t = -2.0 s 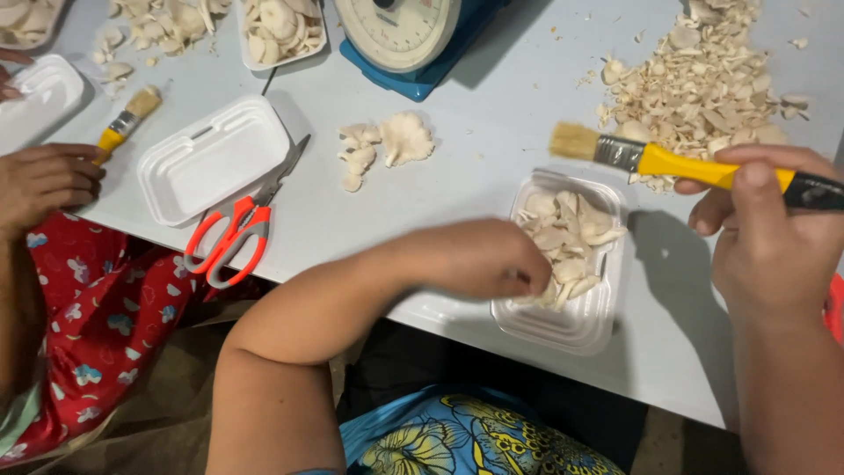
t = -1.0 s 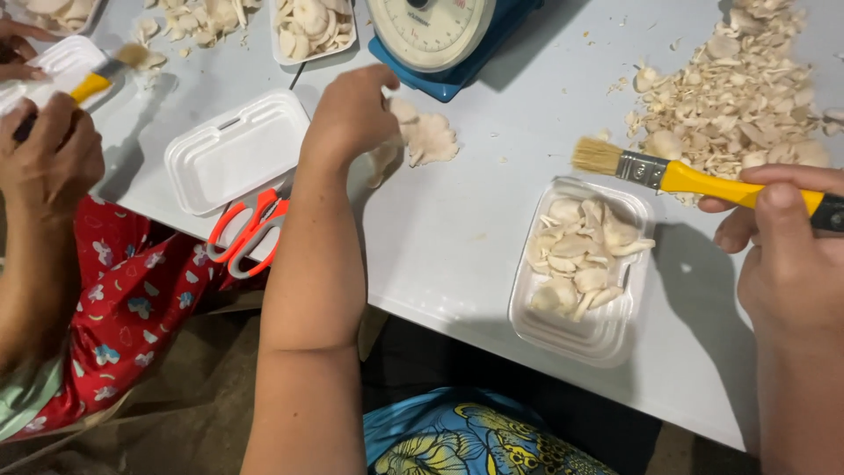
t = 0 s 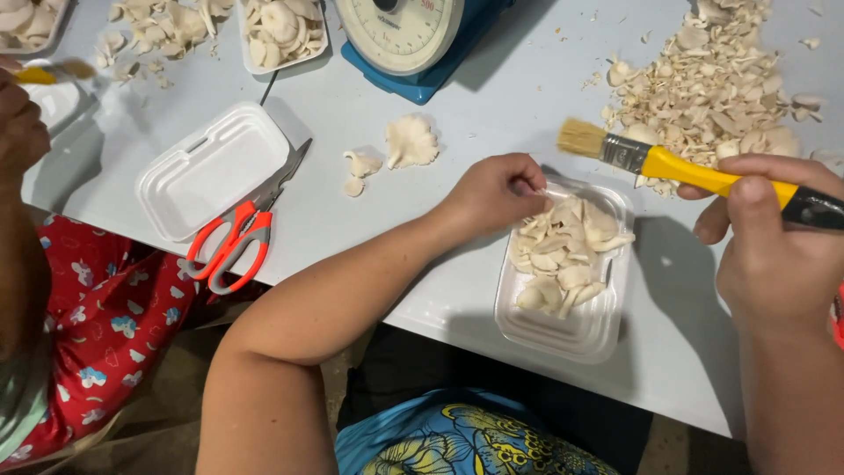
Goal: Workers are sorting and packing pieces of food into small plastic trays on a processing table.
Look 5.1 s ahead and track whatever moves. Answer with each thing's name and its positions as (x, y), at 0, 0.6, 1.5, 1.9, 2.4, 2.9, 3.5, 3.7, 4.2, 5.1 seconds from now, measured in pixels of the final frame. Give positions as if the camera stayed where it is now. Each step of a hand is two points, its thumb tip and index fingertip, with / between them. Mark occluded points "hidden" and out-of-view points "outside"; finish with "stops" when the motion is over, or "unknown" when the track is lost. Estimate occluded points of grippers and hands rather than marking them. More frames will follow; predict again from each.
yellow-handled brush: (699, 174) (704, 170) (650, 207) (715, 177) (709, 175) (704, 173) (640, 219) (698, 192) (729, 173) (698, 184)
small oyster mushroom piece: (361, 164) (365, 163) (509, 172) (548, 268) hidden hidden hidden hidden hidden hidden
tiny oyster mushroom piece: (353, 186) (353, 186) (353, 186) (353, 186) (353, 186) (374, 185) (521, 181) (529, 161) hidden hidden
left hand: (548, 204)/(541, 195) (339, 178)/(366, 150) (503, 179)/(519, 174) (539, 258)/(560, 265) (463, 231)/(523, 247) (349, 184)/(371, 189) (503, 177)/(508, 179) (499, 162)/(500, 166) (550, 253)/(546, 256) (379, 156)/(386, 161)
right hand: (751, 173)/(729, 165) (759, 162)/(737, 161) (688, 216)/(670, 197) (753, 182)/(732, 167) (752, 175)/(734, 166) (752, 176)/(737, 163) (667, 233)/(652, 212) (734, 206)/(722, 190) (761, 179)/(749, 165) (723, 188)/(715, 176)

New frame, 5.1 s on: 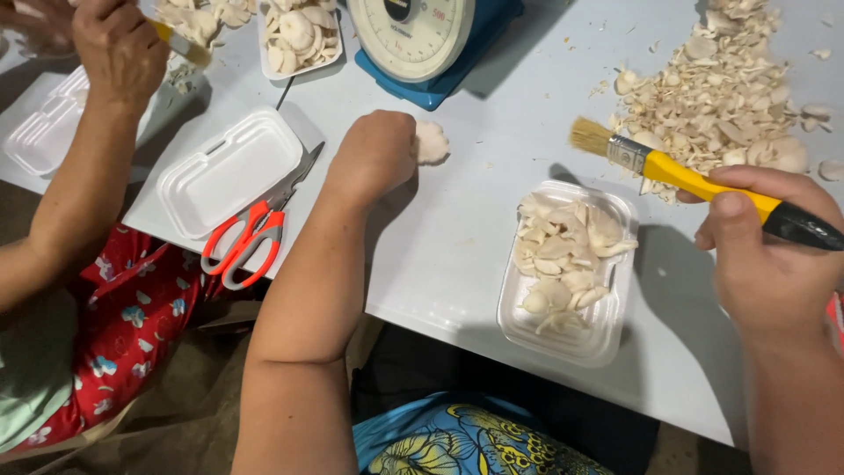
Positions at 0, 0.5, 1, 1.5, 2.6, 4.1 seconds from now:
yellow-handled brush: (702, 186) (661, 209) (762, 156) (680, 207) (666, 207) (746, 165)
large fan-shaped oyster mushroom: (429, 142) (544, 149) (541, 153) (573, 146) (548, 155) (600, 216)
left hand: (389, 157)/(396, 162) (513, 184)/(533, 174) (509, 173)/(531, 166) (514, 169)/(520, 164) (513, 169)/(505, 162) (552, 233)/(593, 245)
right hand: (726, 190)/(719, 179) (689, 220)/(674, 203) (807, 166)/(798, 156) (721, 223)/(699, 201) (692, 236)/(681, 209) (762, 172)/(758, 157)

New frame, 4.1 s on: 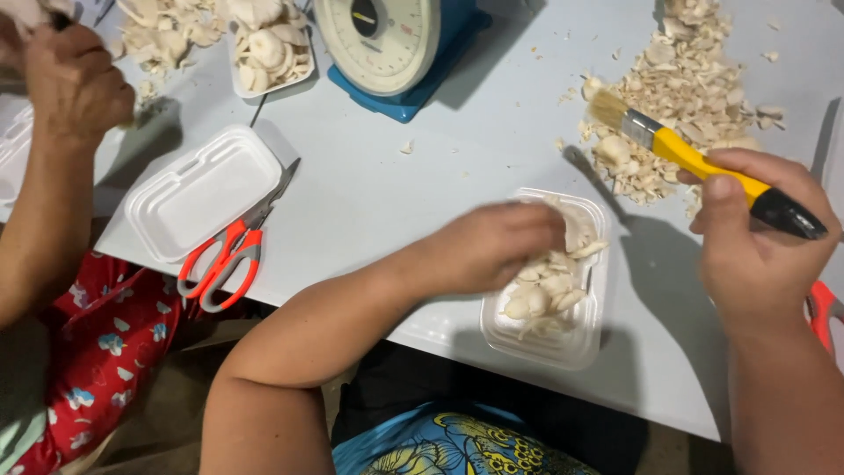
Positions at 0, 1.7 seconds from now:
yellow-handled brush: (703, 166) (643, 140)
left hand: (526, 240)/(565, 250) (473, 138)/(480, 113)
right hand: (717, 173)/(714, 158) (646, 161)/(645, 143)

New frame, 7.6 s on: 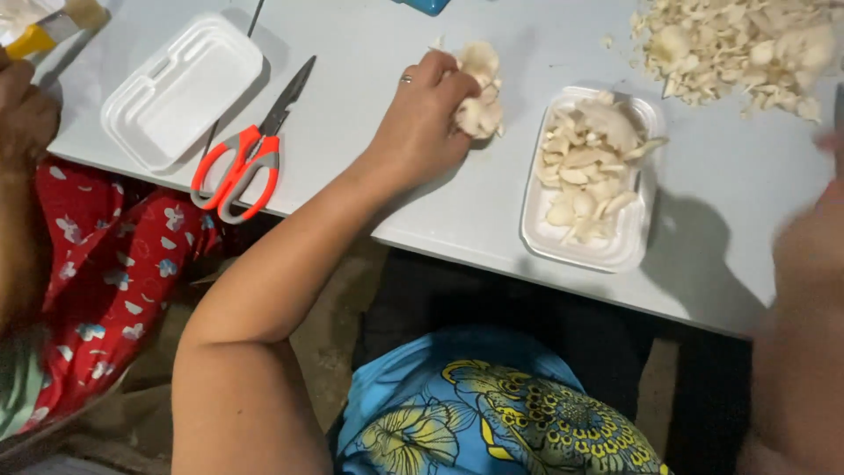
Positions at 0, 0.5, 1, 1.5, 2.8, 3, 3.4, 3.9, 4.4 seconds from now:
yellow-handled brush: hidden (804, 51) (741, 73) (627, 124) (780, 38) (777, 37) (781, 38) (778, 42) (751, 62)
handful of oyster mushrooms: (477, 95) (498, 138) stops
thin-stemmed oyster mushroom piece: hidden (435, 101) (471, 46) (492, 84) (567, 184) (578, 207) hidden hidden hidden
left hand: (463, 127)/(477, 94) (461, 104)/(468, 86) (453, 52)/(459, 29) (489, 108)/(489, 83) (540, 197)/(548, 181) (544, 217)/(573, 210) (538, 200)/(563, 181) (591, 215)/(596, 175) (406, 119)/(412, 104)
right hand: (822, 187)/(819, 141) (813, 71)/(814, 32) (803, 83)/(762, 57) (669, 133)/(640, 114) (840, 52)/(806, 28) (836, 53)/(806, 29) (840, 53)/(809, 27) (831, 50)/(804, 28) (804, 57)/(769, 44)

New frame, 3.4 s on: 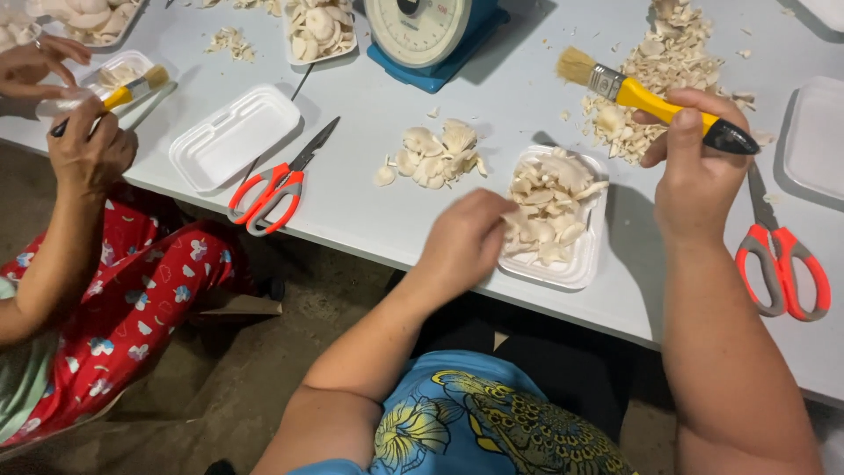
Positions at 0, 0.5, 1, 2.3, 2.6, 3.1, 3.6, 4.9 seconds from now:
yellow-handled brush: (655, 104) (654, 107) (641, 121) (661, 99) (663, 100) (694, 94) (693, 95) (640, 107)
broad-capped oyster mushroom: hidden hidden hidden (420, 137) (420, 137) (420, 137) (425, 138) (521, 108)
left hand: (497, 223)/(517, 208) (540, 236)/(546, 208) (399, 163)/(404, 152) (530, 91)/(545, 70) (529, 91)/(546, 67) (566, 221)/(562, 222) (420, 120)/(425, 114) (519, 126)/(527, 96)
right hand: (689, 112)/(676, 99) (684, 111)/(673, 99) (670, 116)/(653, 110) (706, 96)/(689, 94) (697, 97)/(684, 95) (727, 94)/(718, 90) (725, 95)/(715, 88) (655, 118)/(647, 109)

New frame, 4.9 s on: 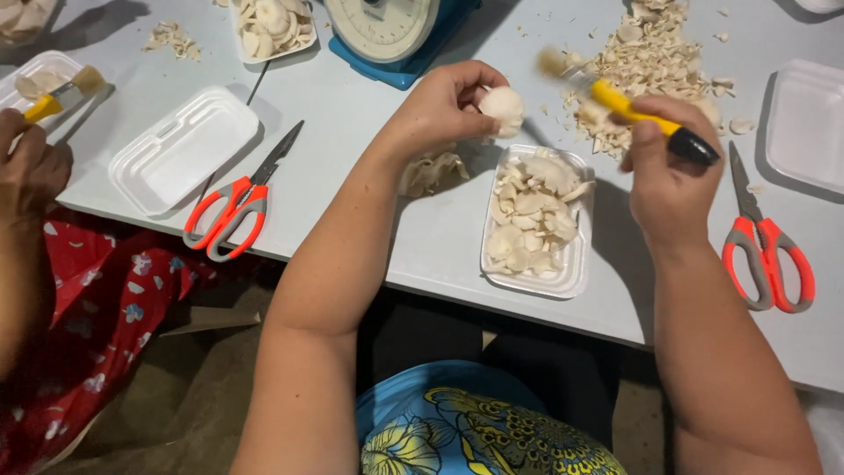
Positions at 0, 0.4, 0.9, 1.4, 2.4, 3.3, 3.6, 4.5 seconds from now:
yellow-handled brush: (628, 108) (685, 91) (675, 97) (673, 99) (664, 100) (630, 114) (660, 101) (692, 88)
broad-capped oyster mushroom: (501, 111) (523, 137) (544, 214) stops
cream oyster mushroom piece: (434, 137) (434, 137) (434, 137) (434, 137) (440, 137) (506, 97) (540, 91) hidden
left hand: (499, 129)/(506, 96) (512, 141)/(518, 130) (526, 213)/(530, 201) (425, 120)/(441, 117) (446, 120)/(437, 107) (496, 105)/(498, 97) (485, 99)/(511, 100) (515, 205)/(535, 223)
right hand: (646, 121)/(635, 109) (735, 88)/(715, 85) (719, 92)/(701, 88) (717, 96)/(700, 92) (705, 95)/(690, 92) (685, 112)/(658, 105) (730, 97)/(699, 92) (749, 86)/(722, 82)

